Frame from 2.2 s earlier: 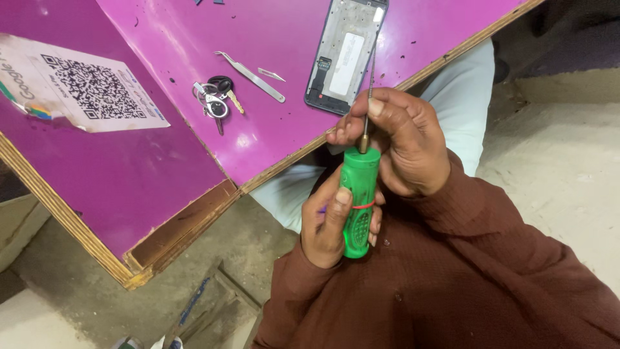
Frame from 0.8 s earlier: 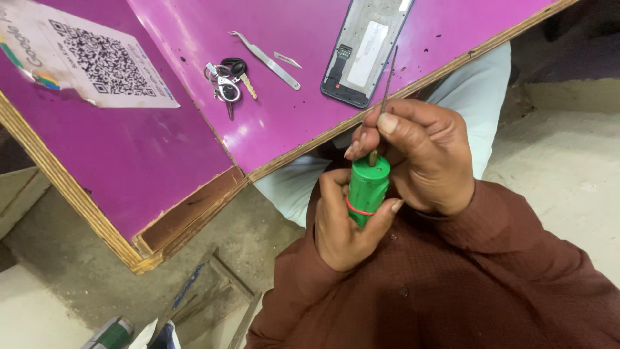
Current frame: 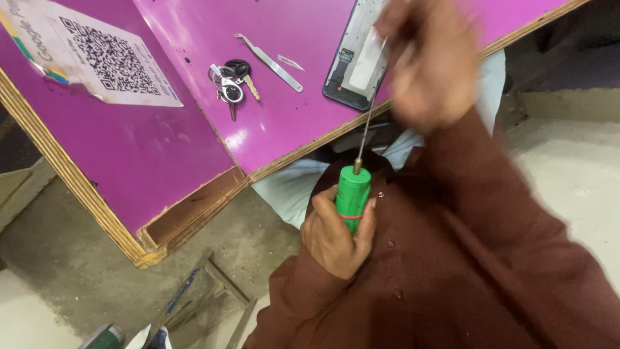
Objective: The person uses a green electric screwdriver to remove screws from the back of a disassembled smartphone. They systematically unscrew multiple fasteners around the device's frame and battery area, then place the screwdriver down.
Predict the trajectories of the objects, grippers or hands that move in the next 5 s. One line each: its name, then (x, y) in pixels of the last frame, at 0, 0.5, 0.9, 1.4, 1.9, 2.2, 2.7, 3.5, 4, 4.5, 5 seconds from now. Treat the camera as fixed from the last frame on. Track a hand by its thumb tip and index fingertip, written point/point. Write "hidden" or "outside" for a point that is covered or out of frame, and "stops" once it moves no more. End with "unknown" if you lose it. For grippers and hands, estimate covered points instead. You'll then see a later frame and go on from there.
green electric screwdriver: (353, 195) (329, 196) (351, 200) (352, 202) (357, 202) (356, 197) (355, 182) (368, 204) (379, 212) (385, 224) (360, 172)
left hand: (370, 202)/(336, 186) (330, 206)/(340, 179) (340, 207)/(367, 185) (350, 215)/(360, 170) (361, 215)/(357, 169) (360, 213)/(344, 161) (367, 189)/(336, 159) (376, 221)/(361, 181) (383, 232)/(376, 192) (385, 241)/(400, 218) (359, 179)/(369, 159)
right hand: (390, 38)/(380, 35) (334, 138)/(307, 134) (348, 132)/(338, 145) (356, 138)/(337, 151) (362, 141)/(352, 163) (366, 148)/(343, 147) (386, 101)/(366, 108) (441, 110)/(432, 104) (454, 130)/(459, 97) (619, 66)/(616, 55) (564, 102)/(578, 81)

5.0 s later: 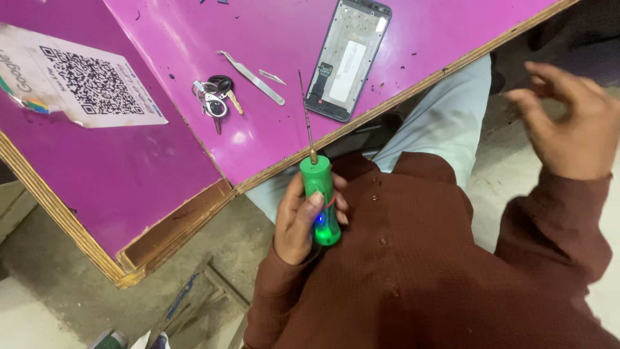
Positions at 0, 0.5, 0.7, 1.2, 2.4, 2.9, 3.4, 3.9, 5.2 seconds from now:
green electric screwdriver: (319, 187) (326, 172) (327, 166) (358, 110) (355, 104) stops
disassembled smartphone frame: (348, 59) (347, 64) (348, 64) (333, 30) (321, 33) stops
left hand: (316, 196)/(329, 173) (316, 174)/(331, 154) (317, 162)/(335, 150) (351, 97)/(369, 103) (346, 91)/(366, 94) (348, 96)/(366, 94) (347, 93)/(365, 93) stops
right hand: (515, 102)/(526, 80) (379, 78)/outside (373, 75)/(354, 3) (365, 61)/outside (356, 73)/outside (355, 73)/(391, 1) (354, 72)/(390, 3) (357, 75)/(390, 9) (359, 74)/(392, 9)

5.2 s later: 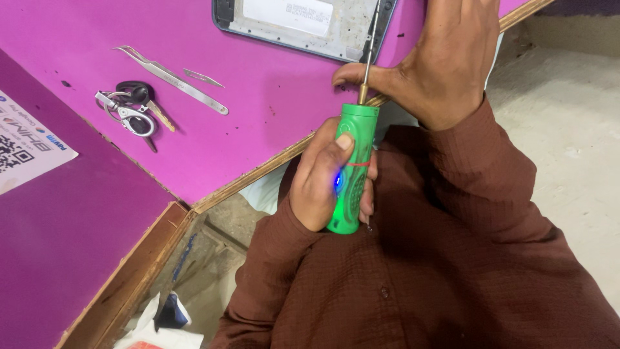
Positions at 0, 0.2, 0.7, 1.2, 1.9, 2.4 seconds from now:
green electric screwdriver: (355, 151) (354, 152) (355, 151) (353, 151) (348, 155) (232, 176)
disassembled smartphone frame: (304, 17) (306, 19) (306, 20) (305, 20) (312, 12) outside
left hand: (342, 137)/(366, 138) (341, 137)/(365, 139) (342, 138)/(365, 139) (342, 137)/(365, 138) (333, 143)/(361, 135) (228, 194)/(241, 137)
right hand: (360, 85)/outside (360, 86)/outside (359, 86)/outside (360, 87)/outside (362, 80)/outside (422, 12)/outside

